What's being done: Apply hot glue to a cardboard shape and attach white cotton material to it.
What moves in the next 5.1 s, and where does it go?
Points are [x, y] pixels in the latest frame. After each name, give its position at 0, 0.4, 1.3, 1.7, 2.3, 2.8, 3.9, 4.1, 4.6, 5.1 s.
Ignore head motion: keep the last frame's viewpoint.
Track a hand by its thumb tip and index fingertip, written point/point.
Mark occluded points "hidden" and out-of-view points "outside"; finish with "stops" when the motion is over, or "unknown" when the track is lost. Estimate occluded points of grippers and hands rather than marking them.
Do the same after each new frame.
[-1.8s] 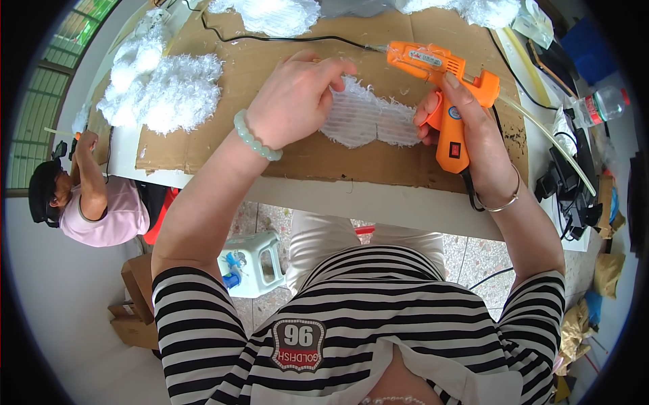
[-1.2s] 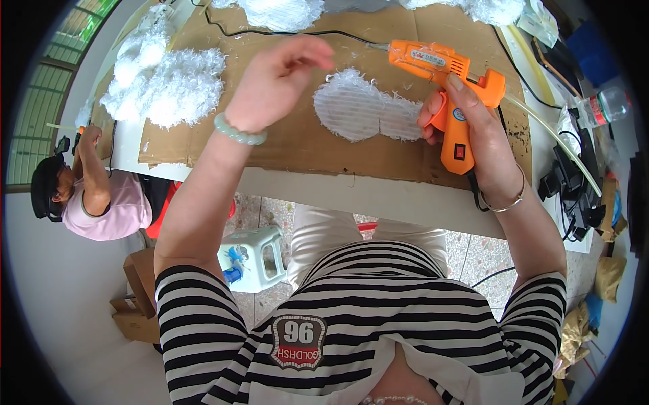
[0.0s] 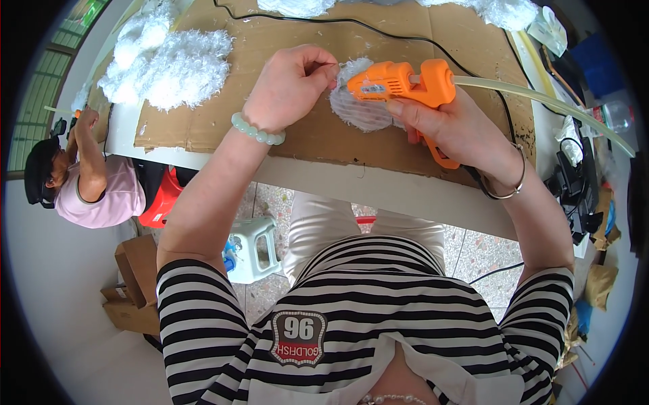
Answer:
orange hot glue gun: [411, 91] [417, 99] [467, 86] [476, 82] [478, 84] [479, 88] [447, 107] [440, 107] [434, 105] [441, 110]
cardboard shape with fluffy white fabric: [370, 99] [372, 101] [383, 100] [388, 101] [388, 101] [394, 100] [386, 95] [384, 95] [377, 94] [377, 94]
left hand: [331, 69]/[332, 72] [332, 70]/[335, 70] [332, 87]/[331, 82] [339, 72]/[344, 63] [323, 101]/[318, 95] [343, 94]/[341, 90] [341, 109]/[361, 73] [340, 104]/[367, 79] [349, 84]/[364, 73] [344, 82]/[360, 80]
right hand: [392, 107]/[399, 110] [396, 116]/[405, 123] [467, 86]/[446, 106] [480, 79]/[458, 107] [483, 76]/[457, 105] [482, 80]/[459, 110] [435, 117]/[423, 121] [425, 121]/[419, 124] [417, 120]/[415, 125] [427, 126]/[421, 123]

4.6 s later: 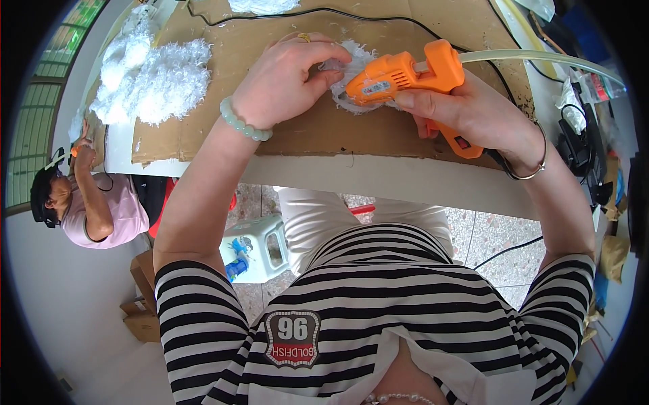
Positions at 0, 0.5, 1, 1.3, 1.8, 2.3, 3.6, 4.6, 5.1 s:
orange hot glue gun: [417, 82] [426, 86] [445, 90] [434, 90] [444, 91] [459, 88] [447, 102] [480, 88] [481, 93]
cardboard shape with fluffy white fabric: [358, 79] [358, 79] [363, 79] [363, 79] [362, 80] [369, 80] [372, 78] [382, 78] [381, 80]
left hand: [329, 73]/[343, 59] [324, 72]/[339, 67] [324, 74]/[339, 65] [341, 108]/[342, 69] [343, 101]/[343, 66] [352, 81]/[338, 65] [360, 110]/[358, 87] [364, 92]/[358, 85] [361, 92]/[354, 84]
right hand: [399, 99]/[401, 106] [412, 105]/[408, 102] [431, 111]/[431, 108] [419, 112]/[421, 111] [429, 111]/[432, 111] [449, 105]/[443, 105] [436, 131]/[436, 116] [472, 107]/[468, 108] [473, 109]/[469, 116]

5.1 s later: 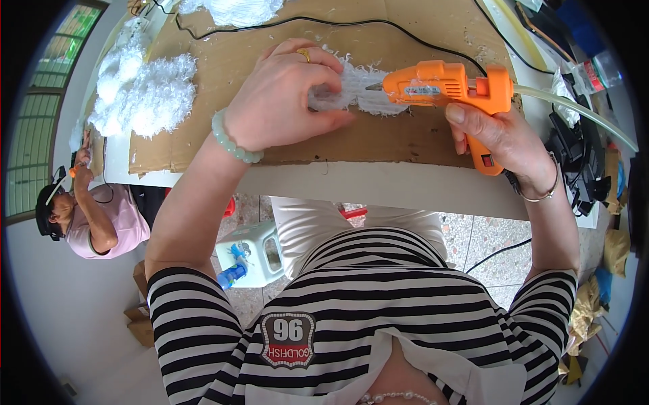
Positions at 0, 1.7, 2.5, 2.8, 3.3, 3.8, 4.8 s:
orange hot glue gun: [456, 91] [464, 90] [466, 95] [448, 95] [437, 91] [438, 95] [467, 110]
left hand: [335, 99]/[329, 92] [295, 55]/[308, 37] [349, 109]/[354, 106] [340, 116]/[346, 112] [319, 85]/[334, 78] [317, 84]/[333, 80] [355, 109]/[355, 86]
right hand: [448, 108]/[446, 116] [457, 105]/[445, 112] [453, 113]/[450, 124] [436, 116]/[427, 109] [423, 114]/[417, 107] [426, 120]/[423, 109] [457, 136]/[456, 124]

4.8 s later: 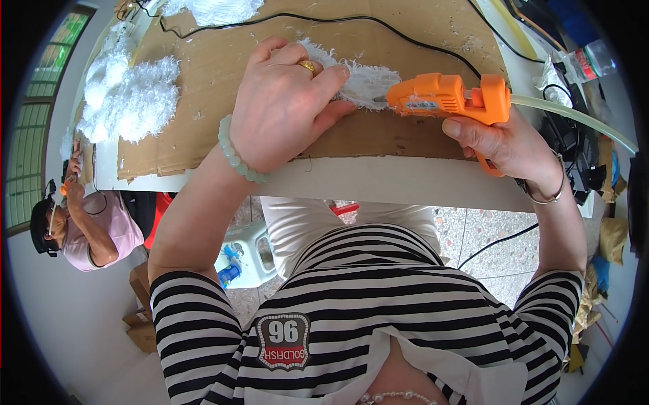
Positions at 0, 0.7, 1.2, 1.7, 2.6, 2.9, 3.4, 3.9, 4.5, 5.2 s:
orange hot glue gun: [455, 101] [479, 93] [479, 92] [461, 91] [468, 89] [466, 85] [463, 91] [461, 96] [461, 95] [459, 106]
cardboard shape with fluffy white fabric: [347, 80] [346, 76] [351, 76] [356, 78] [362, 82] stops
left hand: [339, 104]/[338, 80] [333, 102]/[337, 95] [329, 91]/[335, 89] [330, 79]/[332, 82] [351, 94]/[364, 73] [353, 95]/[362, 81] [357, 89]/[365, 69] [357, 88]/[367, 66] [344, 86]/[366, 65] [339, 85]/[365, 66]
right hand: [445, 128]/[444, 116] [475, 115]/[468, 119] [478, 111]/[464, 114] [449, 112]/[452, 116] [459, 107]/[456, 115] [457, 105]/[449, 104] [452, 115]/[453, 114] [450, 120]/[453, 115] [448, 120]/[453, 113] [451, 132]/[454, 121]

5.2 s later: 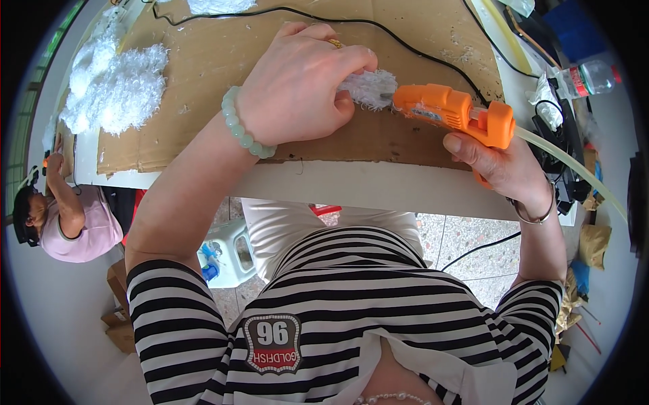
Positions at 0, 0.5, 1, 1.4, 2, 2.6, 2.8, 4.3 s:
orange hot glue gun: [456, 115] [453, 117] [458, 111] [458, 113] [503, 81] [509, 92] hidden [510, 93]
cardboard shape with fluffy white fabric: [358, 86] [359, 87] [362, 87] [361, 88] [368, 87] [368, 79] [353, 77] [347, 74]
left hand: [335, 85]/[364, 68] [335, 86]/[359, 69] [339, 84]/[362, 69] [338, 85]/[361, 70] [378, 114]/[375, 77] [367, 89]/[367, 87] [348, 80]/[356, 69] [365, 127]/[367, 80]
right hand: [447, 141]/[448, 129] [440, 145]/[450, 134] [448, 145]/[449, 132] [446, 145]/[451, 134] [510, 84]/[490, 114] [508, 85]/[486, 116] unknown

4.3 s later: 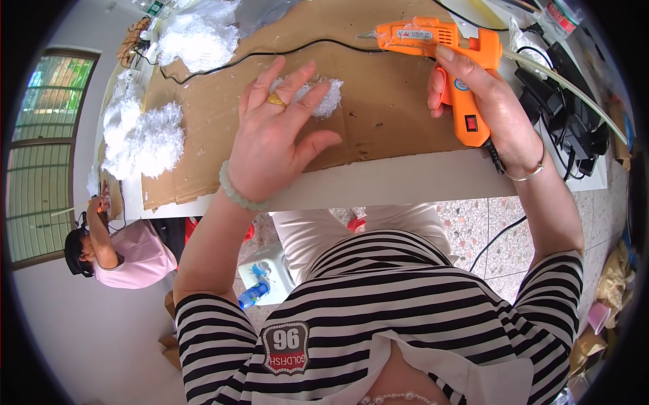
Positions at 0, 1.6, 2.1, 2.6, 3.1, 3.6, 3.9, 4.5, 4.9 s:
orange hot glue gun: [451, 55] [450, 56] [447, 54] [418, 61] [372, 46] [370, 52] [367, 53] [379, 54] [411, 28]
left hand: [334, 136]/[322, 96] [300, 105]/[297, 91] [315, 122]/[313, 96] [308, 106]/[294, 79] [314, 111]/[305, 78] [315, 112]/[306, 76] [314, 113]/[306, 77] [313, 110]/[304, 73] [320, 109]/[306, 76]
right hand: [446, 47]/[441, 89] [450, 48]/[443, 92] [448, 45]/[439, 89] [412, 61]/[400, 80] [365, 49]/[389, 68] [366, 59]/[383, 68] [361, 67]/[376, 66] [383, 82]/[386, 64] [411, 17]/[422, 68]

